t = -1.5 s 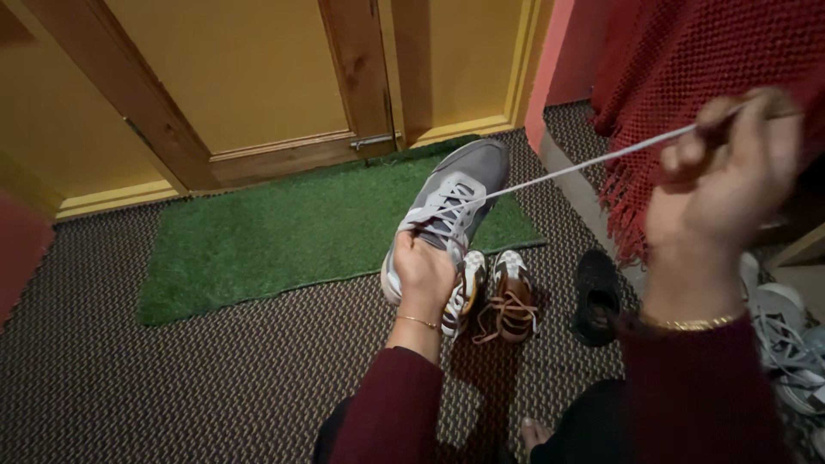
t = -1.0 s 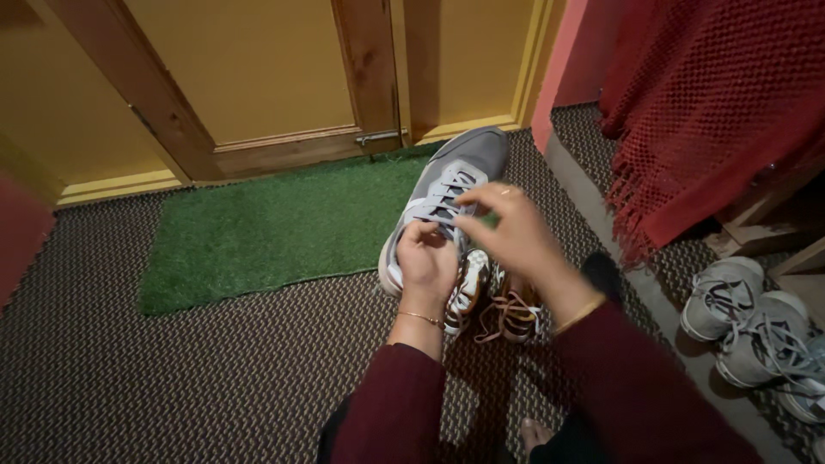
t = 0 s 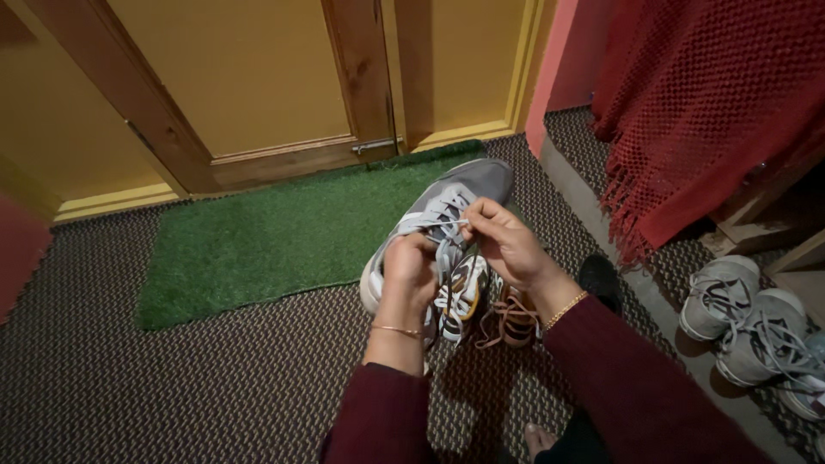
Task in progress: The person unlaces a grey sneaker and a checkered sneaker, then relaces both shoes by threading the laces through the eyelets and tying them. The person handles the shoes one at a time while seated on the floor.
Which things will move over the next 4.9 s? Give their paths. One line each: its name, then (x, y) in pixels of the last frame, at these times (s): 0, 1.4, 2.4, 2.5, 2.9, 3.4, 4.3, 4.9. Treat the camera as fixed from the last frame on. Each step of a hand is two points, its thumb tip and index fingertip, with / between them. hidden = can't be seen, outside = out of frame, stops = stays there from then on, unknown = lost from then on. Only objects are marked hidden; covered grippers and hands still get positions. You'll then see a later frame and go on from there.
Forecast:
grey sneaker with white laces: (438, 219) (426, 177) (432, 190) (438, 190) (453, 198) (456, 197) (448, 191) (449, 188)
left hand: (431, 241)/(429, 239) (403, 214)/(419, 193) (403, 223)/(428, 195) (413, 223)/(437, 198) (439, 227)/(459, 208) (448, 230)/(469, 211) (431, 227)/(453, 207) (429, 230)/(446, 216)
right hand: (474, 212)/(471, 221) (472, 221)/(468, 232) (468, 212)/(473, 212) (474, 201)/(474, 193) (472, 207)/(474, 199) (470, 208)/(474, 204) (464, 230)/(469, 227) (470, 215)/(482, 222)

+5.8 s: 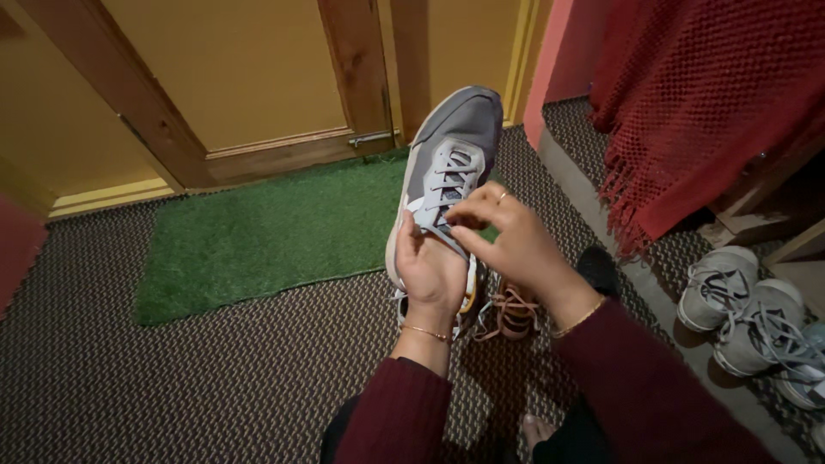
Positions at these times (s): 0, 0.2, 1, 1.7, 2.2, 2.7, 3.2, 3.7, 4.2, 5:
grey sneaker with white laces: (446, 180) (441, 186) (432, 187) (434, 186) (433, 188) (416, 190) (431, 252) (453, 282) (453, 276) (453, 305)
left hand: (407, 212)/(434, 185) (415, 215)/(441, 188) (419, 223)/(425, 223) (443, 225)/(449, 218) (437, 227)/(444, 219) (430, 231)/(439, 227) (435, 269)/(436, 263) (460, 304)/(457, 303) (465, 283)/(435, 276) (445, 231)/(455, 238)
right hand: (456, 234)/(455, 218) (458, 234)/(454, 214) (451, 247)/(454, 232) (464, 236)/(469, 218) (464, 234)/(470, 216) (462, 231)/(460, 216) (472, 257)/(479, 259) (470, 253)/(477, 263) (459, 230)/(478, 245) (454, 279)/(452, 267)

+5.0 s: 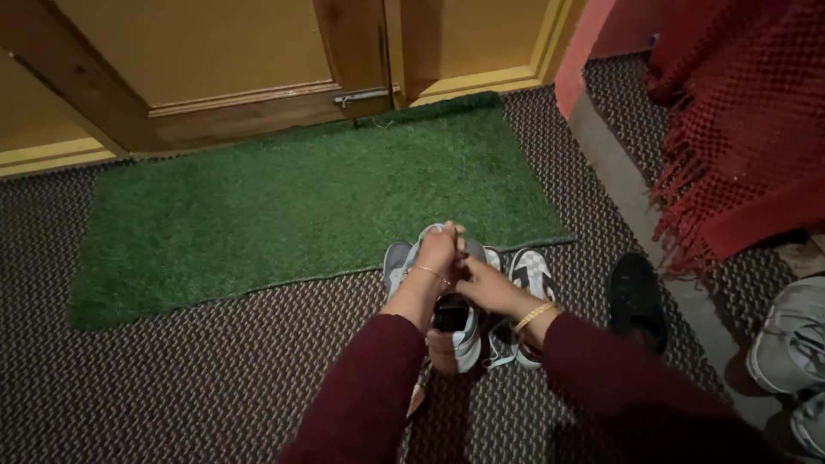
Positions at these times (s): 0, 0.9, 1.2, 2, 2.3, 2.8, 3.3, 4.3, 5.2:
grey sneaker with white laces: (455, 316) (457, 306) (457, 309) (457, 300) (460, 300) (475, 307) (477, 311) (482, 316) (484, 317)
left hand: (450, 222)/(462, 232) (401, 262)/(394, 265) (471, 238)/(478, 237) (375, 281)/(354, 268) (444, 306)/(443, 269) (471, 304)/(464, 292) (455, 301)/(455, 299) (484, 271)/(492, 257) (489, 270)/(492, 274)
right hand: (458, 285)/(456, 268) (484, 257)/(479, 248) (475, 254)/(467, 237) (511, 271)/(518, 287) (523, 221)/(498, 234) (492, 285)/(497, 296) (501, 270)/(499, 272) (498, 260)/(487, 274) (494, 267)/(499, 258)

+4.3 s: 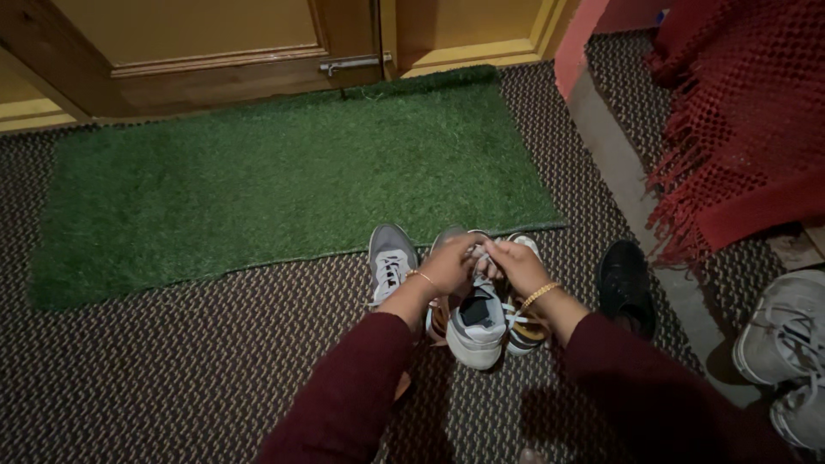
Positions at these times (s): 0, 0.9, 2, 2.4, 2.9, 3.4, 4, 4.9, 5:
grey sneaker with white laces: (472, 302) (474, 303) (472, 304) (470, 301) (473, 298) (472, 297) (469, 296) (466, 287) (466, 286)
left hand: (476, 255)/(484, 241) (481, 254)/(483, 257) (471, 242)/(478, 223) (453, 273)/(461, 266) (472, 266)/(478, 259) (454, 259)/(453, 240) (446, 261)/(442, 251) (464, 318)/(453, 251) (457, 310)/(448, 244)
right hand: (490, 244)/(479, 258) (487, 253)/(492, 243) (470, 268)/(471, 260) (479, 253)/(486, 257) (483, 266)/(493, 259) (480, 270)/(490, 263) (480, 280)/(491, 278) (489, 310)/(500, 285) (485, 299)/(496, 289)

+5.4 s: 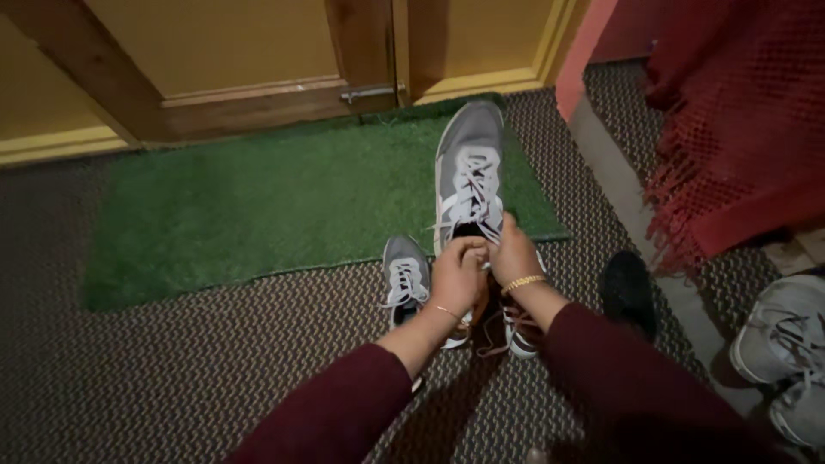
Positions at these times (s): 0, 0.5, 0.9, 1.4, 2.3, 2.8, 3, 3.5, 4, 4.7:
grey sneaker with white laces: (469, 180) (414, 113) (413, 132) (391, 161) (418, 294) (416, 291) (387, 280) (373, 287) (364, 286) (365, 287)
grey sneaker with white laces: (405, 280) (405, 280) (405, 280) (405, 280) (372, 296) (371, 293) (341, 282) (317, 291) stops
left hand: (475, 251)/(482, 245) (424, 197)/(426, 194) (419, 202)/(426, 203) (407, 203)/(398, 196) (400, 312)/(379, 304) (389, 311)/(369, 302) (360, 302)/(338, 296) (370, 306)/(361, 306) (354, 301)/(350, 298) (359, 306)/(363, 302)
right hand: (492, 242)/(503, 218) (434, 207)/(464, 162) (426, 212)/(462, 170) (421, 245)/(434, 184) (500, 317)/(491, 297) (505, 316)/(497, 305) (503, 314)/(496, 305) (502, 310)/(496, 303) (505, 313)/(502, 310) (513, 318)/(508, 314)

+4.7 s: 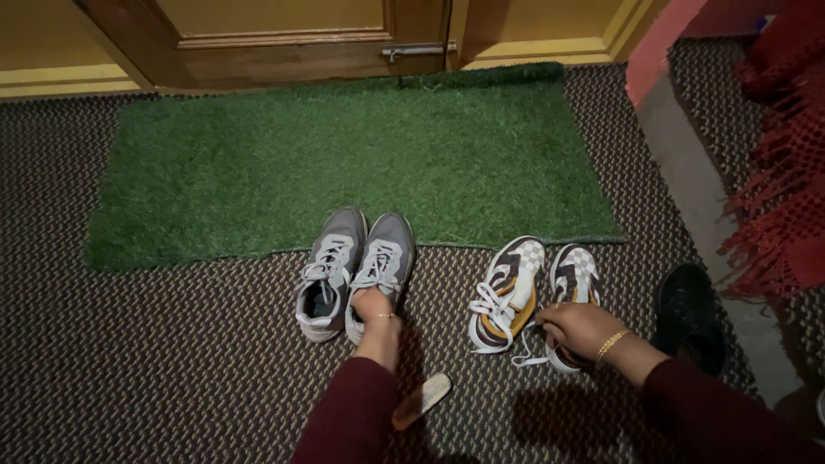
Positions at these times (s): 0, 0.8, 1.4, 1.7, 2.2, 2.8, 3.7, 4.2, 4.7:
grey sneaker with white laces: (382, 268) (385, 289) (674, 263) outside hidden hidden hidden hidden hidden
grey sneaker with white laces: (330, 272) (329, 274) (582, 229) outside hidden hidden hidden hidden hidden
left hand: (373, 287)/(377, 283) (332, 328)/(320, 319) (552, 295)/(541, 264) outside unknown
right hand: (549, 329)/(542, 322) (379, 349)/(384, 340) (621, 316)/(656, 301) outside unknown

